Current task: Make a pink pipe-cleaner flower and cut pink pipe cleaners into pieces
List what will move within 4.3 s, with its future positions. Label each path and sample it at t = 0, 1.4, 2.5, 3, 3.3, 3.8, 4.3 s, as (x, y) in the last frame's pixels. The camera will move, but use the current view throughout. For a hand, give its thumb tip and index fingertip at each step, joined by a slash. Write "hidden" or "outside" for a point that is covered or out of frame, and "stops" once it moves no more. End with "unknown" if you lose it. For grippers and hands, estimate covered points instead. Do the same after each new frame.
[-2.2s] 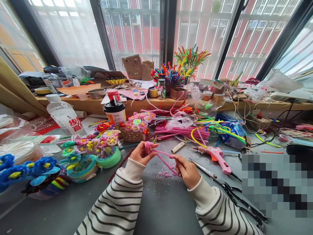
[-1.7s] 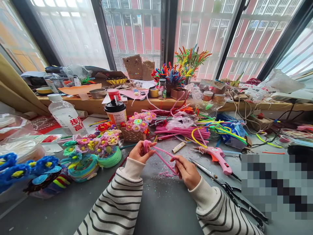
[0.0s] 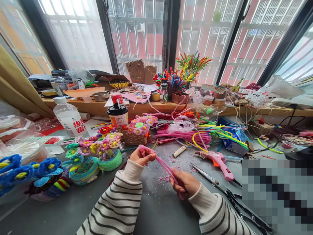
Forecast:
black-handled scissors: (227, 192) (227, 192) (227, 192) (227, 192) (227, 194) (216, 196) (186, 175)
folded pink pipe-cleaner bundle: (143, 149) (139, 147) (153, 156) (145, 151) (142, 151) (139, 150) (140, 149)
long pink pipe cleaner: (165, 166) (166, 165) (173, 164) (172, 148) (169, 143) (167, 140) (164, 139)
left hand: (157, 155)/(153, 153) (152, 151)/(147, 152) (162, 165)/(157, 163) (154, 154)/(149, 154) (153, 153)/(148, 153) stops
right hand: (172, 167)/(171, 183) (174, 168)/(170, 175) (185, 163)/(194, 174) (236, 203)/(232, 191) (250, 217)/(242, 210) (224, 206)/(220, 211) (218, 193)/(195, 202)

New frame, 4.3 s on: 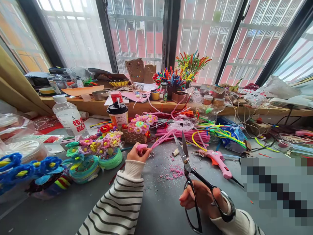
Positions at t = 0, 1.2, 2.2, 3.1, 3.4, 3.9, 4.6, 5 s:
black-handled scissors: (190, 171) (203, 157) (204, 158) (202, 157) (201, 157) (202, 162) (223, 189) (226, 188)
folded pink pipe-cleaner bundle: (141, 148) (155, 160) (155, 160) (157, 162) (159, 163) (154, 157) (145, 152) (144, 149)
long pink pipe cleaner: (164, 138) (180, 153) (181, 153) (182, 154) (183, 154) (179, 158) (164, 148) (164, 151)
cut pink pipe-cleaner piece: hidden hidden hidden hidden hidden (179, 150) (163, 142) (162, 143)
left hand: (151, 150)/(146, 151) (164, 162)/(159, 165) (164, 162)/(158, 165) (165, 164)/(160, 167) (167, 167)/(161, 169) (161, 160)/(157, 162) (147, 151)/(146, 154) (148, 151)/(146, 152)
right hand: (217, 190)/(195, 199) (241, 176)/(209, 178) (231, 176)/(212, 182) (232, 172)/(209, 180) (233, 171)/(208, 177) (211, 171)/(209, 181) (237, 215)/(232, 203) (243, 207)/(240, 201)

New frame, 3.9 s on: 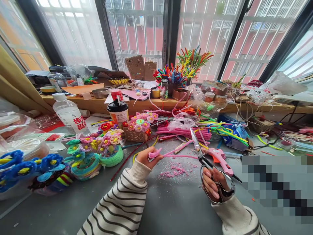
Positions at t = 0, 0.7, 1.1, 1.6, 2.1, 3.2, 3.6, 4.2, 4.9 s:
black-handled scissors: (203, 160) (224, 187) (226, 185) stops
folded pink pipe-cleaner bundle: (154, 155) (145, 149) (144, 147) (143, 146) (145, 146) (156, 153) (154, 151) (155, 152) (156, 153)
long pink pipe cleaner: (180, 156) (164, 146) (164, 149) (169, 146) (186, 148) (174, 165) (169, 162) (170, 164) (171, 164)
cut pink pipe-cleaner piece: (180, 148) (163, 140) (162, 141) (168, 139) (169, 142) (157, 140) stops
left hand: (162, 158)/(157, 160) (148, 148)/(146, 152) (148, 148)/(147, 150) (154, 148)/(151, 148) (154, 151)/(151, 148) (166, 161)/(162, 161) (165, 159)/(163, 150) (165, 160)/(162, 157) (168, 160)/(161, 160)
right hand: (211, 169)/(210, 178) (237, 212)/(232, 200) (244, 204)/(240, 198) (190, 168)/(184, 164) (184, 150)/(183, 150) (179, 155)/(176, 156) (174, 159)/(170, 163) (171, 161)/(168, 167) (176, 159)/(174, 161)

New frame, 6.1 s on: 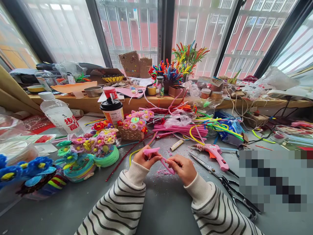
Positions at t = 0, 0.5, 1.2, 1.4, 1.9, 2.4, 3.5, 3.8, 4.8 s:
folded pink pipe-cleaner bundle: (151, 151) (149, 151) (149, 151) (153, 153) (160, 152) (167, 161) (167, 163) (166, 163) (166, 170)
long pink pipe cleaner: (167, 166) (165, 158) (167, 156) (170, 157) (169, 159) (171, 165) hidden hidden hidden
left hand: (161, 158)/(156, 157) (160, 155)/(154, 154) (162, 157)/(154, 158) (164, 159)/(160, 158) (162, 155)/(164, 157) (170, 171)/(170, 164) (170, 170)/(172, 171) (170, 170)/(174, 170) (171, 172)/(174, 180)
right hand: (168, 162)/(166, 165) (170, 162)/(169, 159) (177, 157)/(175, 155) (178, 153)/(177, 149) (178, 157)/(174, 152) (174, 160)/(172, 158) (174, 164)/(167, 155) (173, 163)/(167, 156) (172, 170)/(164, 163)

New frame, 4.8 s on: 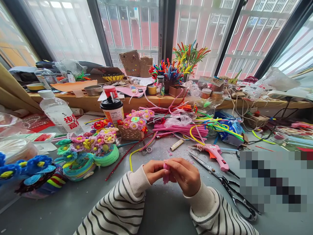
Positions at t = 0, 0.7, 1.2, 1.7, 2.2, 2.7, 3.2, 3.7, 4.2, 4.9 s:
folded pink pipe-cleaner bundle: (166, 170) (139, 139) (142, 138) (160, 147) (167, 155) (168, 157) (172, 152) (167, 153) (162, 150) (168, 156)
cut pink pipe-cleaner piece: (149, 142) (149, 142) (153, 138) (190, 154) (193, 151) (187, 156) (190, 153) (188, 157) (179, 156) (179, 164)
left hand: (171, 172)/(174, 180) (145, 144)/(144, 141) (146, 143)/(148, 138) (167, 154)/(168, 153) (170, 160)/(173, 159) (172, 162)/(174, 160) (164, 156)/(164, 153) (170, 157)/(171, 154) (166, 149)/(166, 153) (171, 160)/(174, 156)
right hand: (172, 170)/(164, 163) (171, 164)/(169, 152) (172, 162)/(170, 155) (180, 153)/(179, 154) (181, 151)/(181, 156) (177, 151)/(178, 156) (185, 149)/(184, 153) (177, 154)/(176, 156) (180, 156)/(188, 142) (176, 160)/(176, 165)

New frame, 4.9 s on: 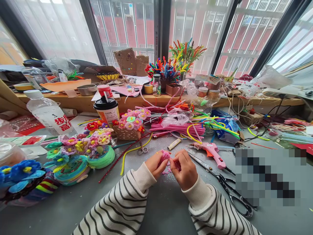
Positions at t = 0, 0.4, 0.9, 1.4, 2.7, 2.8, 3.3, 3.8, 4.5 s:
folded pink pipe-cleaner bundle: (165, 156) (165, 162) (164, 156) (166, 161) (169, 160) (169, 159) (166, 165) (161, 169) (157, 153)
cut pink pipe-cleaner piece: (175, 164) (181, 165) (189, 165) (197, 166) (187, 184) (187, 184) hidden hidden (183, 191)
left hand: (168, 161)/(171, 155) (164, 160)/(169, 159) (164, 164)/(166, 164) (163, 163)/(164, 166) (166, 160)/(168, 159) (166, 161)/(168, 160) (167, 161)/(161, 172) (165, 162)/(160, 176) (167, 158)/(169, 163)
right hand: (173, 160)/(173, 165) (171, 164)/(161, 154) (169, 165)/(159, 155) (171, 161)/(168, 162) (174, 159)/(173, 164) (173, 161)/(174, 165) (167, 168)/(170, 169) (167, 167)/(163, 165) (166, 168)/(167, 171)

